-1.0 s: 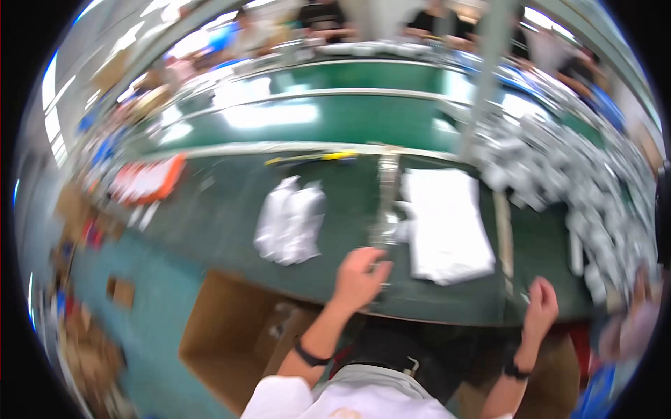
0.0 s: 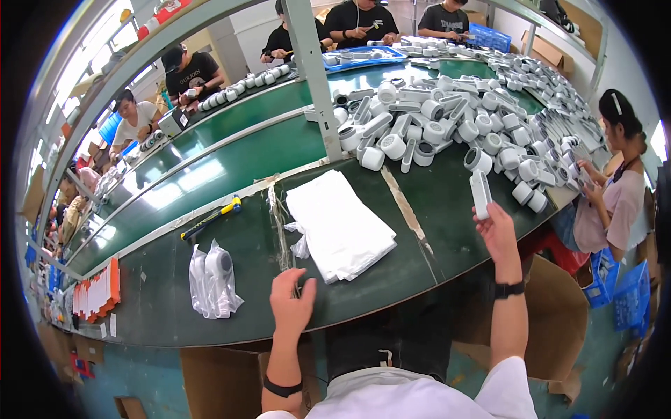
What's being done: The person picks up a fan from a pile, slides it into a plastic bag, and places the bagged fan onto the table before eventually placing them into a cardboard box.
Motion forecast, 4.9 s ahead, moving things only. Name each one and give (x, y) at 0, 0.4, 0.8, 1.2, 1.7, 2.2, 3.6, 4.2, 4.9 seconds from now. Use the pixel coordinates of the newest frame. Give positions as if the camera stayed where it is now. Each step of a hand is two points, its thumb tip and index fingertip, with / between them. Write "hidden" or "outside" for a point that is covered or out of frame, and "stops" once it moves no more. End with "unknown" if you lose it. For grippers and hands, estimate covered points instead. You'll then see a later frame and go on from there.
white handheld fan: (480, 193) (440, 245) (410, 264) (389, 290) (375, 277) (376, 260) (374, 224) (324, 242) (187, 299)
clear plastic bag: hidden (344, 221) (342, 222) (344, 222) (347, 228) (353, 234) (371, 226) (321, 239) (184, 298)
left hand: (311, 279)/(305, 271) (359, 264)/(356, 255) (353, 250)/(351, 247) (350, 249)/(349, 247) (347, 260)/(347, 257) (361, 265)/(360, 261) (380, 277)/(378, 273) (316, 256)/(310, 239) (190, 304)/(173, 302)
right hand: (491, 205)/(482, 201) (434, 280)/(429, 259) (414, 296)/(410, 279) (406, 311)/(401, 280) (396, 294)/(390, 247) (383, 280)/(390, 248) (372, 242)/(387, 230) (347, 272)/(350, 247) (422, 270)/(419, 258)

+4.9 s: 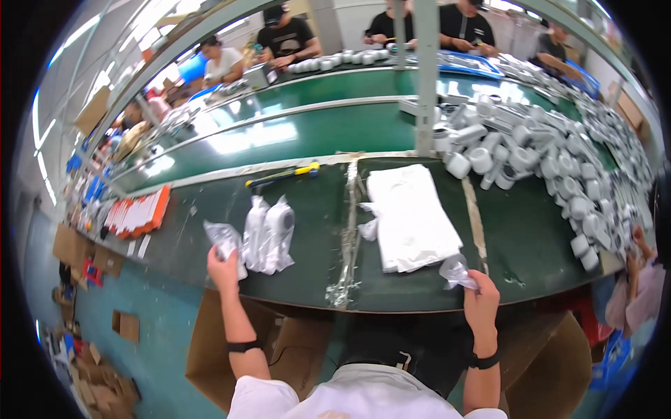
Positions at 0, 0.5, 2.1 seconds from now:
white handheld fan: (226, 248) (236, 236) (236, 236)
clear plastic bag: (224, 246) (236, 235) (236, 235)
clear plastic bag: (457, 272) (445, 274) (403, 282)
left hand: (228, 254)/(210, 247) (274, 251)/(256, 234) (402, 272)/(403, 275)
right hand: (466, 284)/(467, 272) (455, 284)/(459, 265) (411, 295)/(421, 288)

